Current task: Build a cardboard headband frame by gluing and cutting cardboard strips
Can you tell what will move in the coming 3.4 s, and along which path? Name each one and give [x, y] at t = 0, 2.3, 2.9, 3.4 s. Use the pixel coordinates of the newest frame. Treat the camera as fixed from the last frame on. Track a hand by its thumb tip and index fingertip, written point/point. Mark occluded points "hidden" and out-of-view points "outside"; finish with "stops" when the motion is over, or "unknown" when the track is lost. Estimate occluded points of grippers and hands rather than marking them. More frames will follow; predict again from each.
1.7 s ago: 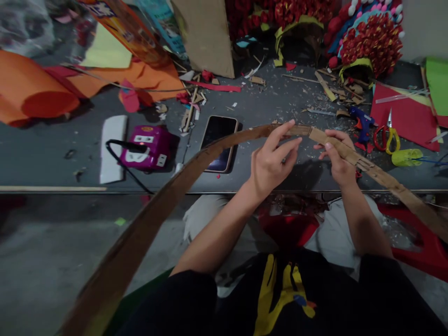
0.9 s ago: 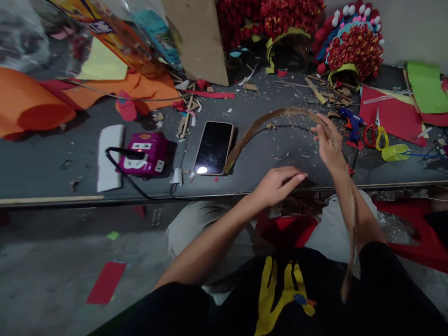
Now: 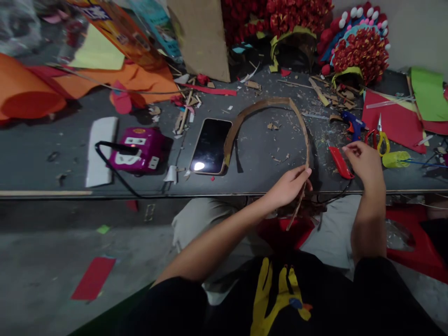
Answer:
long brown cardboard strip: [290, 101] [283, 93] [278, 92] [277, 95]
red and yellow scissors: [380, 139] [364, 120] [326, 136] [321, 138]
left hand: [312, 168]/[315, 177] [304, 169]/[302, 156] [303, 168]/[304, 163] [304, 170]/[305, 165]
right hand: [344, 149]/[344, 150] [364, 93]/[382, 113] [307, 111]/[332, 121] [318, 148]/[335, 135]

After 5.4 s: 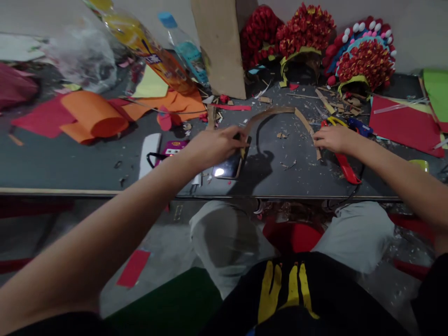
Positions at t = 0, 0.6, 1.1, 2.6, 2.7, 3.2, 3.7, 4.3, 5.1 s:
long brown cardboard strip: [293, 110] [297, 119] [293, 121] [295, 118] [293, 119] [287, 124] [277, 121] [284, 152] [298, 152]
left hand: [236, 148]/[247, 148] [276, 172]/[271, 174] [281, 174]/[279, 174] [283, 166]/[284, 168] [284, 166]/[286, 168] [292, 173]/[291, 175] [264, 155]/[261, 145] [255, 171]/[262, 158] [293, 156]/[297, 156]
right hand: [319, 146]/[318, 151] [298, 169]/[300, 169] [294, 171]/[297, 173] [295, 170]/[294, 163] [292, 171]/[291, 162] [298, 171]/[295, 174] [307, 158]/[307, 153] [312, 149]/[309, 144] [309, 155]/[302, 154]

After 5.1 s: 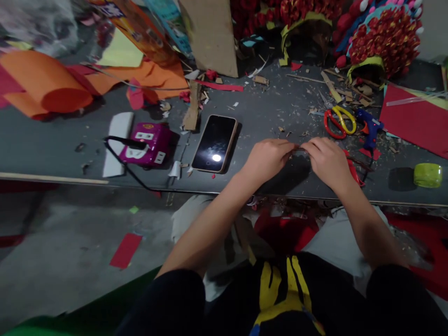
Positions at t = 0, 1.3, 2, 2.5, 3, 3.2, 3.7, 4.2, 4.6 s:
long brown cardboard strip: [297, 147] [294, 150] [245, 212] [243, 210] [238, 206] [245, 209] [250, 180] [294, 165] [296, 168]
left hand: [290, 151]/[296, 150] [280, 146]/[294, 146] [287, 151]/[301, 147] [287, 151]/[299, 144] [260, 122]/[272, 115] [252, 117]/[256, 105] [256, 124]/[258, 115] [280, 161]/[289, 163] [282, 164]/[295, 171]
right hand: [309, 151]/[301, 149] [315, 158]/[309, 156] [325, 160]/[316, 156] [328, 154]/[319, 150] [316, 158]/[312, 152] [280, 225]/[273, 201] [307, 194]/[296, 194] [351, 153]/[341, 153] [306, 168]/[300, 172]

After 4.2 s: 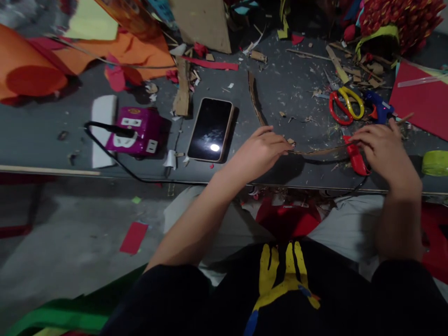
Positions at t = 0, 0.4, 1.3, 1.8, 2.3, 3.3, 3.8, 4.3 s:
long brown cardboard strip: [298, 153] [300, 156] [302, 162] [305, 157] [301, 156] [237, 152] [249, 144] [253, 139]
left hand: [283, 149]/[292, 150] [285, 151]/[299, 160] [289, 154]/[300, 163] [286, 148]/[293, 152] [290, 155]/[290, 159] [288, 159]/[290, 160] [289, 156]/[295, 157] [278, 156]/[296, 158]
right hand: [359, 139]/[347, 140] [311, 155]/[305, 160] [305, 159]/[304, 165] [328, 149]/[317, 155] [315, 151]/[310, 157] [311, 157]/[302, 159] [312, 156]/[307, 158] [311, 157]/[307, 160]

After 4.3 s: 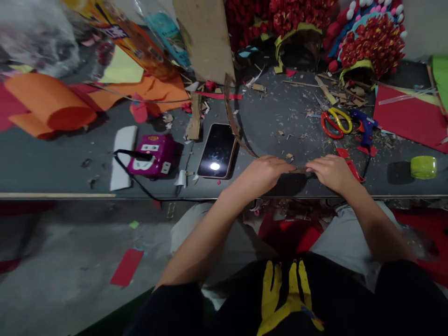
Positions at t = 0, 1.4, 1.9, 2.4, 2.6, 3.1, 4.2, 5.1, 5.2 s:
long brown cardboard strip: [255, 156] [241, 159] [253, 174] [259, 182] [268, 198] [266, 222] [255, 247] [280, 211] [283, 206]
left hand: [278, 169]/[294, 170] [296, 170]/[304, 162] [212, 125]/[195, 105] [207, 118]/[176, 81] [250, 134]/[260, 120] [277, 165]/[295, 157] [295, 171]/[300, 171] [269, 138]/[268, 142] [269, 139]/[268, 141]
right hand: [308, 168]/[305, 171] [312, 154]/[319, 158] [332, 143]/[331, 146] [338, 141]/[332, 140] [342, 142]/[340, 124] [318, 163]/[307, 160] [309, 171]/[306, 180] [318, 175]/[304, 154] [323, 168]/[307, 153]

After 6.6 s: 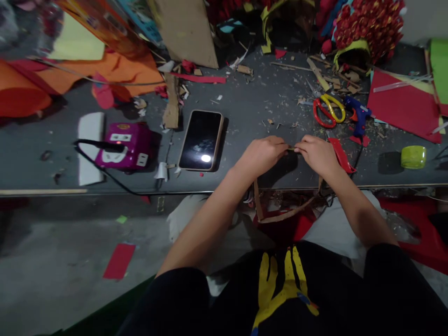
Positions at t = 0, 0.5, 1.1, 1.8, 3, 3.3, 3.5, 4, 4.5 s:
long brown cardboard strip: [266, 220] [287, 205] [282, 207] [272, 244] [274, 245] [273, 243] [273, 243] [275, 243] [278, 245]
blue hot glue gun: [358, 113] [358, 113] [359, 111] [340, 100] [333, 107] [334, 106] [334, 106] [333, 110] [378, 101]
left hand: [283, 151]/[286, 150] [276, 137]/[276, 119] [271, 140]/[266, 135] [275, 128]/[279, 128] [273, 127]/[277, 123] [273, 126]/[277, 124] [272, 126]/[277, 123] [270, 124]/[275, 121] [267, 121]/[270, 119]
right hand: [296, 148]/[294, 150] [296, 120]/[297, 122] [355, 124]/[362, 124] [325, 125]/[340, 114] [329, 129]/[334, 119] [330, 127]/[334, 117] [331, 128]/[335, 117] [332, 128]/[338, 117] [372, 115]/[381, 113]

